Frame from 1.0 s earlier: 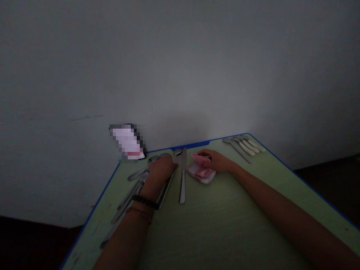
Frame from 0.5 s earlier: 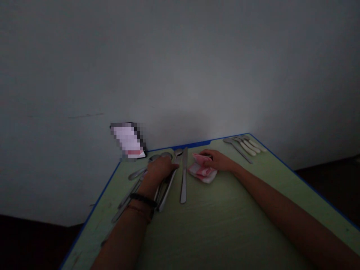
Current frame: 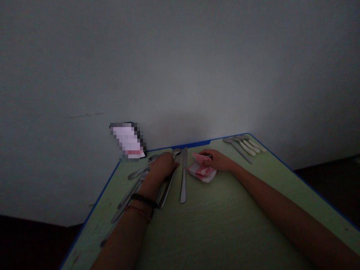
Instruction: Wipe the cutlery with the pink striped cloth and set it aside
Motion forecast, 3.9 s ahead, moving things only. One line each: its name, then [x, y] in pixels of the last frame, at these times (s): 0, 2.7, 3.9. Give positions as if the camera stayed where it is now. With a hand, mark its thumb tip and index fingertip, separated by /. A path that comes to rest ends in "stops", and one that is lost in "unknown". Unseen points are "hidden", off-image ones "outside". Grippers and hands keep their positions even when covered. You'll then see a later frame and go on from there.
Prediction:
pink striped cloth: [202, 169] [210, 147] [212, 147]
round-bowled steel spoon: [170, 172] [203, 157] [205, 159]
left hand: [177, 164]/[172, 161] [201, 162]/[201, 161] [204, 166]/[202, 171]
right hand: [203, 164]/[198, 158] [217, 137]/[205, 139] [213, 139]/[210, 140]

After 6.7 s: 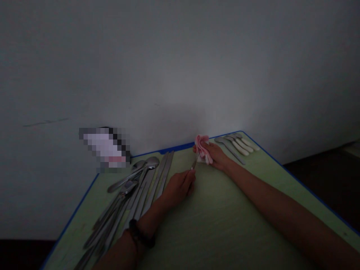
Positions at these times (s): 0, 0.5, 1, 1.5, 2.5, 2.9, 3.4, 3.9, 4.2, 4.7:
round-bowled steel spoon: [195, 163] [197, 159] [193, 156] [194, 156] [194, 159] [194, 160] [195, 160] [195, 168] [198, 168] [203, 167]
left hand: [194, 171]/[192, 190] [192, 170]/[194, 184] [194, 171]/[193, 185] [195, 173]/[192, 188] [194, 175]/[195, 177] [191, 171]/[194, 160] [193, 171]/[194, 161] [196, 175]/[197, 164] [199, 184]/[200, 163] [203, 196]/[205, 171]
right hand: [200, 142]/[196, 147] [205, 139]/[201, 140] [196, 148]/[193, 154] [198, 144]/[193, 152] [198, 145]/[194, 146] [202, 150]/[201, 139] [205, 140]/[199, 140] [197, 148]/[195, 146] [199, 143]/[196, 144] [202, 140]/[200, 141]

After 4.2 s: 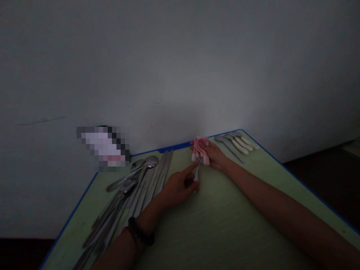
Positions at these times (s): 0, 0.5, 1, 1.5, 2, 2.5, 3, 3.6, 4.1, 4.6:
round-bowled steel spoon: [197, 167] [202, 166] [197, 161] [199, 163] [196, 165] [197, 164] [188, 160] [191, 162] stops
left hand: [198, 183]/[199, 162] [202, 194]/[204, 170] [200, 182]/[204, 181] [198, 186]/[202, 186] [197, 189]/[201, 188] [198, 187]/[202, 186] [189, 170]/[191, 158] [190, 170]/[191, 160] [192, 171]/[194, 166] [196, 172]/[197, 173]
right hand: [198, 142]/[195, 143] [201, 138]/[199, 140] [199, 139]/[195, 144] [209, 133]/[202, 141] unknown

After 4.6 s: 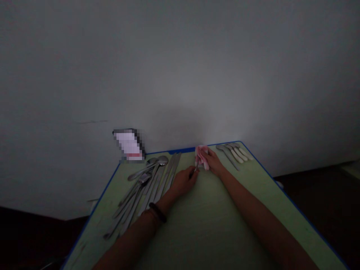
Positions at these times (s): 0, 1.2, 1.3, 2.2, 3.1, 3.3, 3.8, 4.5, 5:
round-bowled steel spoon: [197, 164] [193, 162] [192, 163] [193, 159] [191, 159] [191, 159] [198, 157] stops
left hand: [199, 173]/[199, 174] [188, 165]/[189, 164] [188, 166]/[190, 165] [185, 163]/[187, 165] [182, 161]/[186, 163] [182, 162]/[187, 162] [194, 170]/[196, 171] [196, 173]/[196, 179] [194, 170]/[195, 177]

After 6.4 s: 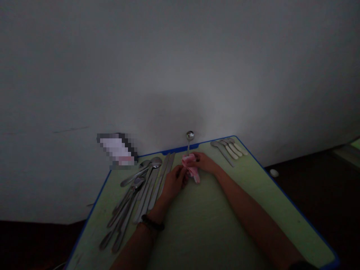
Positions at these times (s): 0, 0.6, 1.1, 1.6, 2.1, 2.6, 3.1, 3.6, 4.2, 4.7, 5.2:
pink striped cloth: [191, 167] [192, 164] [194, 158] [195, 156] [195, 154] [194, 157] stops
round-bowled steel spoon: [188, 155] [189, 155] [193, 159] [194, 162] [192, 165] [190, 165] stops
left hand: [186, 168]/[188, 174] [189, 171]/[189, 180] [190, 173]/[190, 182] [190, 176]/[189, 184] [190, 180]/[193, 173] [189, 173]/[193, 170] stops
right hand: [188, 166]/[187, 161] [191, 161]/[189, 159] [195, 152]/[192, 154] [198, 148]/[194, 150] [197, 151]/[196, 146] [195, 152]/[192, 149] [194, 152]/[191, 152] stops

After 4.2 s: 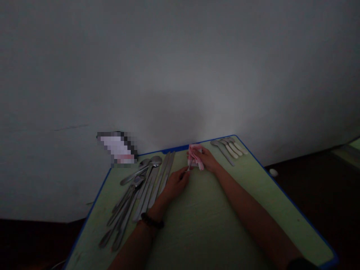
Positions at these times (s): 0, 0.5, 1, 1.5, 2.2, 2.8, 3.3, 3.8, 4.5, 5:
round-bowled steel spoon: [190, 165] [188, 164] [188, 164] [187, 160] stops
left hand: [190, 173]/[193, 172] [189, 172]/[191, 170] [189, 172]/[192, 170] [185, 168]/[186, 162] [182, 166]/[182, 160] [184, 167]/[184, 162] stops
right hand: [194, 151]/[191, 151] [193, 153]/[189, 152] [194, 151]/[189, 152] [203, 142]/[194, 144] stops

